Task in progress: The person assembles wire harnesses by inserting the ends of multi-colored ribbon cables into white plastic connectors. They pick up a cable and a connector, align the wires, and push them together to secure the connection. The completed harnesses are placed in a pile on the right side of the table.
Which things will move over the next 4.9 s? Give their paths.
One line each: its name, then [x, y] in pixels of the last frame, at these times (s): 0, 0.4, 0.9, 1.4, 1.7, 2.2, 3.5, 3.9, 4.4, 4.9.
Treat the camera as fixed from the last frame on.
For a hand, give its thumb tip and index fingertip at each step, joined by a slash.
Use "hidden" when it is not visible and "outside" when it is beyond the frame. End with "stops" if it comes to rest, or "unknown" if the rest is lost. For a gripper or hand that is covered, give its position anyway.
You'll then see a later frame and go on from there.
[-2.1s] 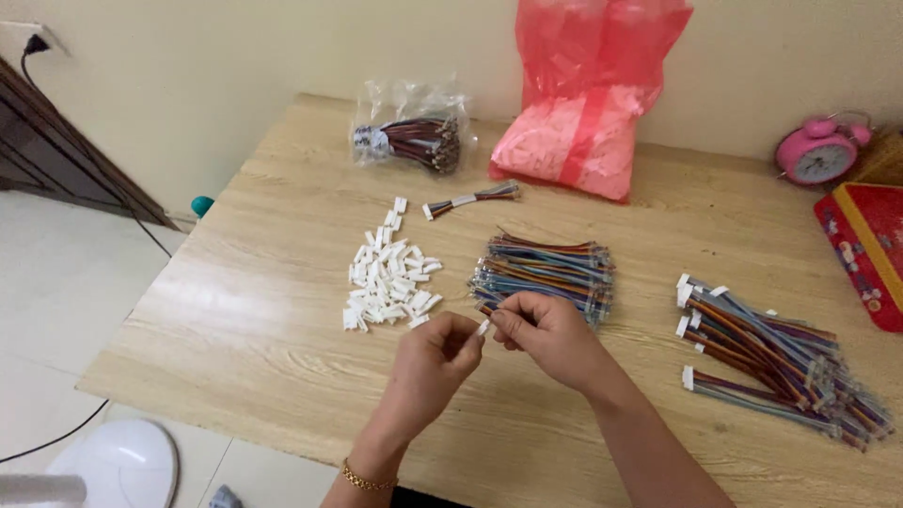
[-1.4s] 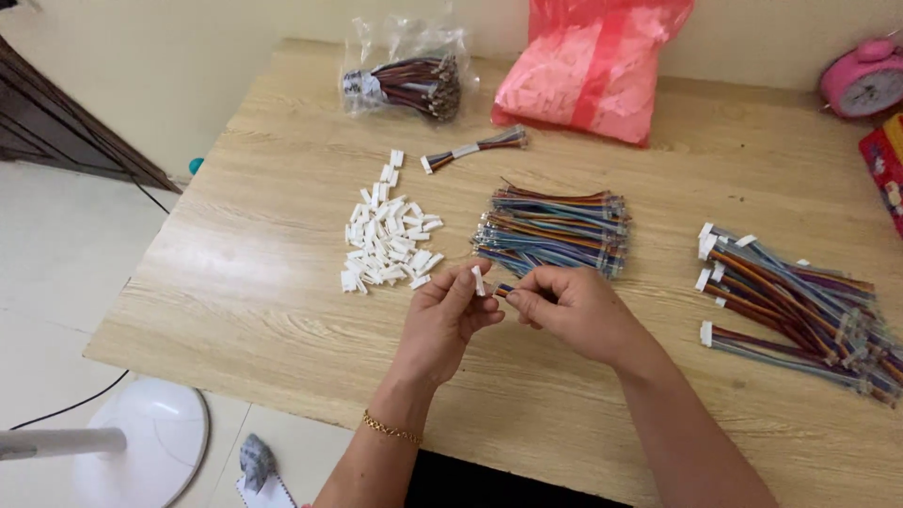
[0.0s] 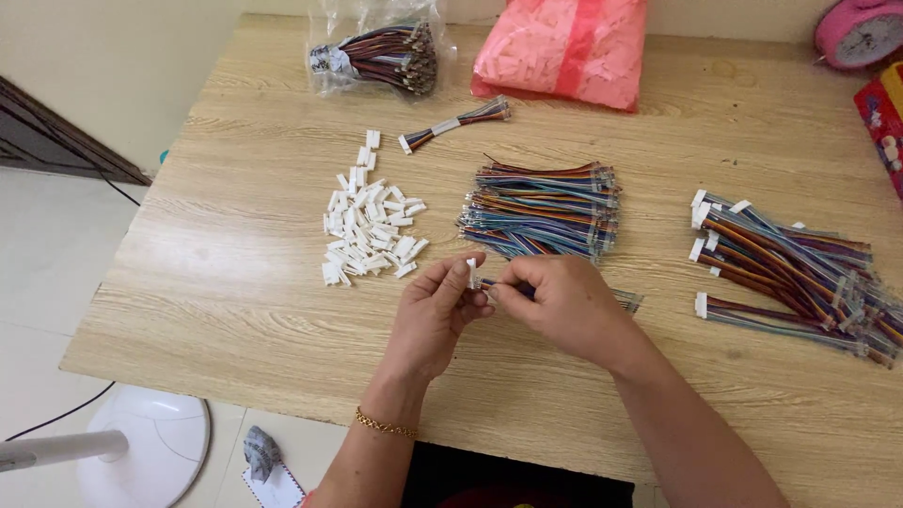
left hand: [458, 264]/[479, 257] [459, 268]/[480, 258] [458, 270]/[476, 259] [462, 270]/[476, 259] [462, 268]/[476, 257] [461, 272]/[475, 259] [462, 271]/[472, 260] [468, 272]/[476, 261] [482, 277]/[490, 276] [476, 279]/[487, 278]

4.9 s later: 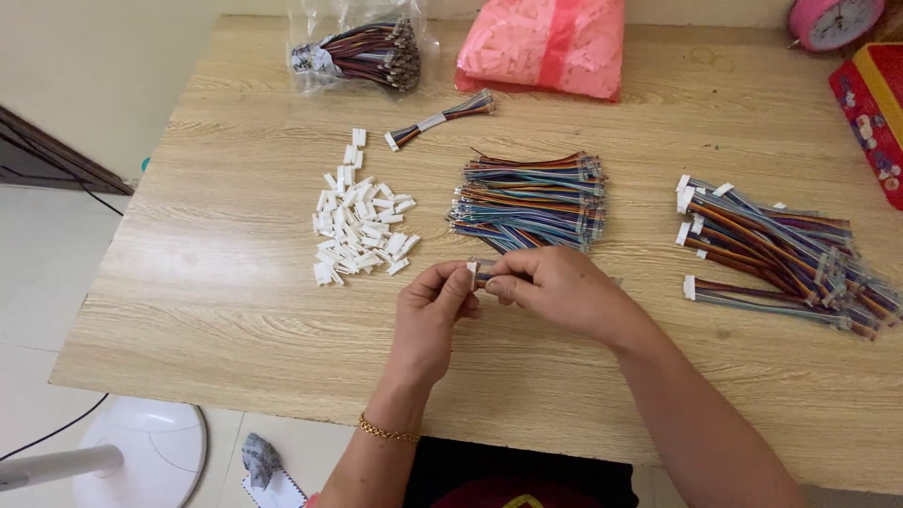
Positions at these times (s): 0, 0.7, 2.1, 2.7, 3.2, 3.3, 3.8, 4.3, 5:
white plastic connector: [473, 275] [473, 278] [406, 266] hidden hidden hidden hidden hidden hidden
multi-colored ribbon cable: [546, 281] [536, 288] [472, 274] [484, 308] stops
blue-gray ribbon wire strip: hidden hidden [483, 257] [458, 240] [434, 261] [436, 259] [507, 267] [525, 268] [531, 278]
left hand: [465, 272]/[477, 271] [463, 275]/[475, 276] [398, 267]/[409, 263] [485, 268]/[473, 259] [494, 272]/[501, 278] [483, 267]/[491, 278] [440, 260]/[452, 266] [478, 268]/[488, 269] [476, 275]/[485, 279]
right hand: [494, 284]/[492, 282] [490, 289]/[497, 297] [538, 268]/[533, 272] [523, 256]/[519, 266] [512, 276]/[513, 287] [518, 275]/[517, 285] [575, 271]/[565, 280] [497, 270]/[489, 270] [503, 278]/[505, 284]

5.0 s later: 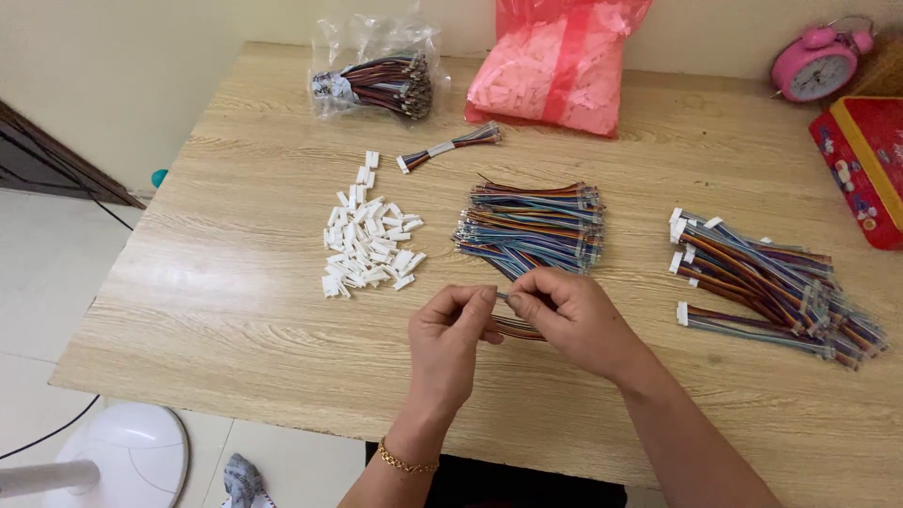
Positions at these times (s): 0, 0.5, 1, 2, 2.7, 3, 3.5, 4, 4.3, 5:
white plastic connector: hidden hidden hidden [478, 344] [482, 316] [483, 317] [485, 319] stops
multi-colored ribbon cable: [522, 329] [522, 329] [522, 329] [522, 329] [544, 318] [550, 320] [553, 321] stops
left hand: [488, 293]/[495, 298] [484, 292]/[492, 306] [470, 289]/[491, 300] [455, 297]/[459, 291] [475, 310]/[489, 306] [472, 311]/[486, 313] [472, 310]/[489, 313] [477, 313]/[486, 325] [476, 312]/[486, 320] [481, 314]/[493, 315]
right hand: [513, 298]/[514, 304] [504, 303]/[501, 306] [510, 300]/[514, 308] [513, 298]/[517, 306] [512, 314]/[519, 312] stops

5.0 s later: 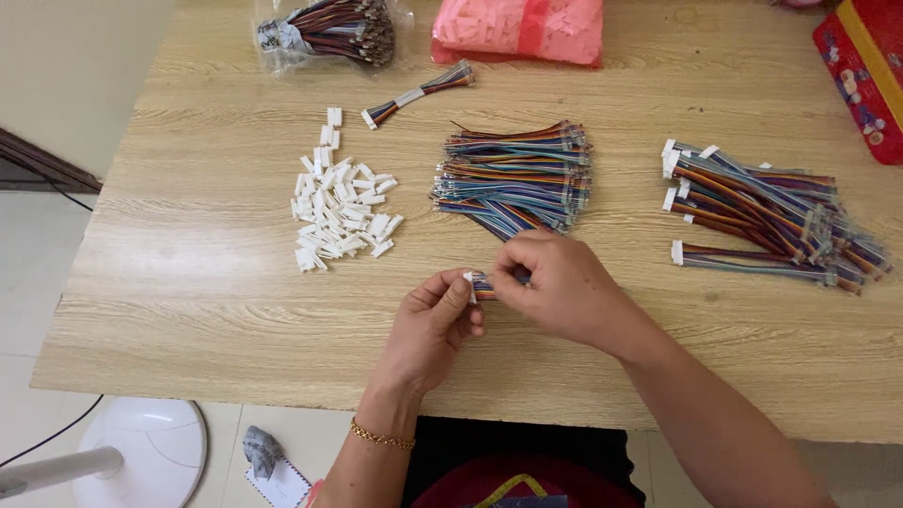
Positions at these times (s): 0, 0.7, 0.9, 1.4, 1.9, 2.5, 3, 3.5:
white plastic connector: [470, 286] [470, 286] [471, 287] [472, 285] [473, 284] [478, 288] [484, 286] [588, 217]
multi-colored ribbon cable: [528, 291] [529, 291] [530, 292] [531, 290] [536, 291] [540, 294] [549, 289] [659, 222]
blue-gray ribbon wire strip: [526, 277] [528, 280] [532, 280] [532, 280] [540, 284] [542, 280] [553, 278] hidden
right hand: [496, 283]/[503, 275] [497, 286]/[504, 281] [495, 287]/[505, 281] [495, 282]/[507, 275] [496, 287]/[504, 277] [500, 284]/[505, 278] [498, 288]/[508, 282] [611, 222]/[615, 219]

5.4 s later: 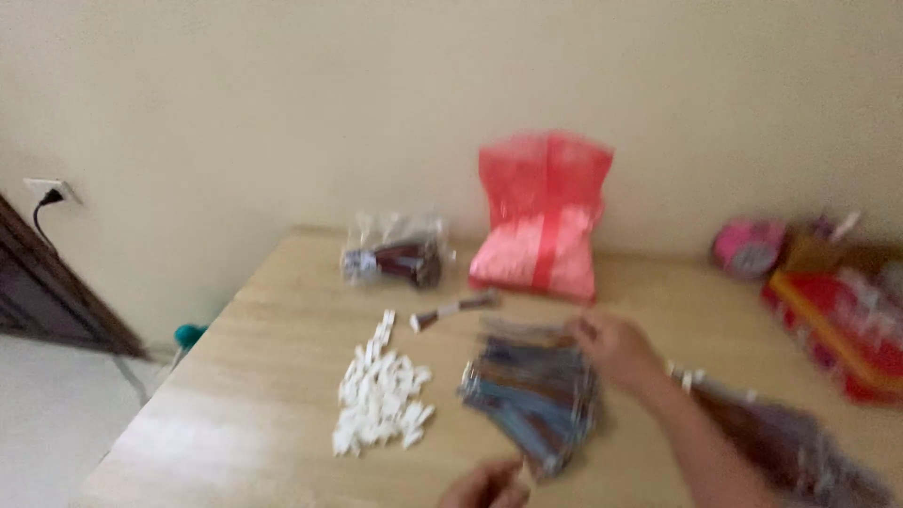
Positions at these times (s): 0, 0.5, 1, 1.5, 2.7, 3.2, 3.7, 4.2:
multi-colored ribbon cable: [543, 333] [596, 370] [494, 392] [486, 404] [511, 403] [535, 417] [533, 421] [544, 428]
left hand: [519, 488]/[520, 461] [520, 444]/[529, 433] [523, 418]/[533, 409] [506, 409]/[525, 415] [456, 388]/[466, 389] [494, 403]/[501, 412] [500, 411]/[507, 412] [507, 418]/[513, 407]
right hand: [572, 329]/[573, 332] [615, 371]/[616, 354] [547, 413]/[540, 390] [544, 421]/[536, 397] [576, 412]/[572, 390] [530, 427]/[527, 409] [512, 425]/[502, 413] [518, 429]/[512, 431]

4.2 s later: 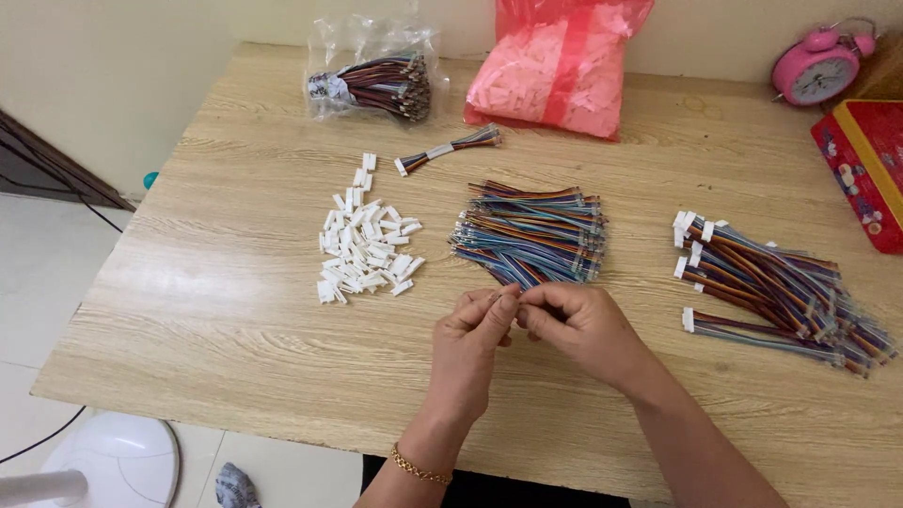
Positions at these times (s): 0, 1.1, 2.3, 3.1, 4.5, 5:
multi-colored ribbon cable: [553, 310] [558, 306] [560, 310] [536, 296] [535, 287] [535, 280]
left hand: [510, 300]/[519, 289] [472, 291]/[505, 295] [473, 293]/[503, 308] [446, 291]/[452, 293] [467, 286]/[480, 285] [472, 285]/[480, 278]
right hand: [523, 312]/[517, 313] [523, 303]/[520, 309] [517, 312]/[519, 319] [493, 298]/[493, 301] [491, 291]/[494, 300] [493, 283]/[494, 293]

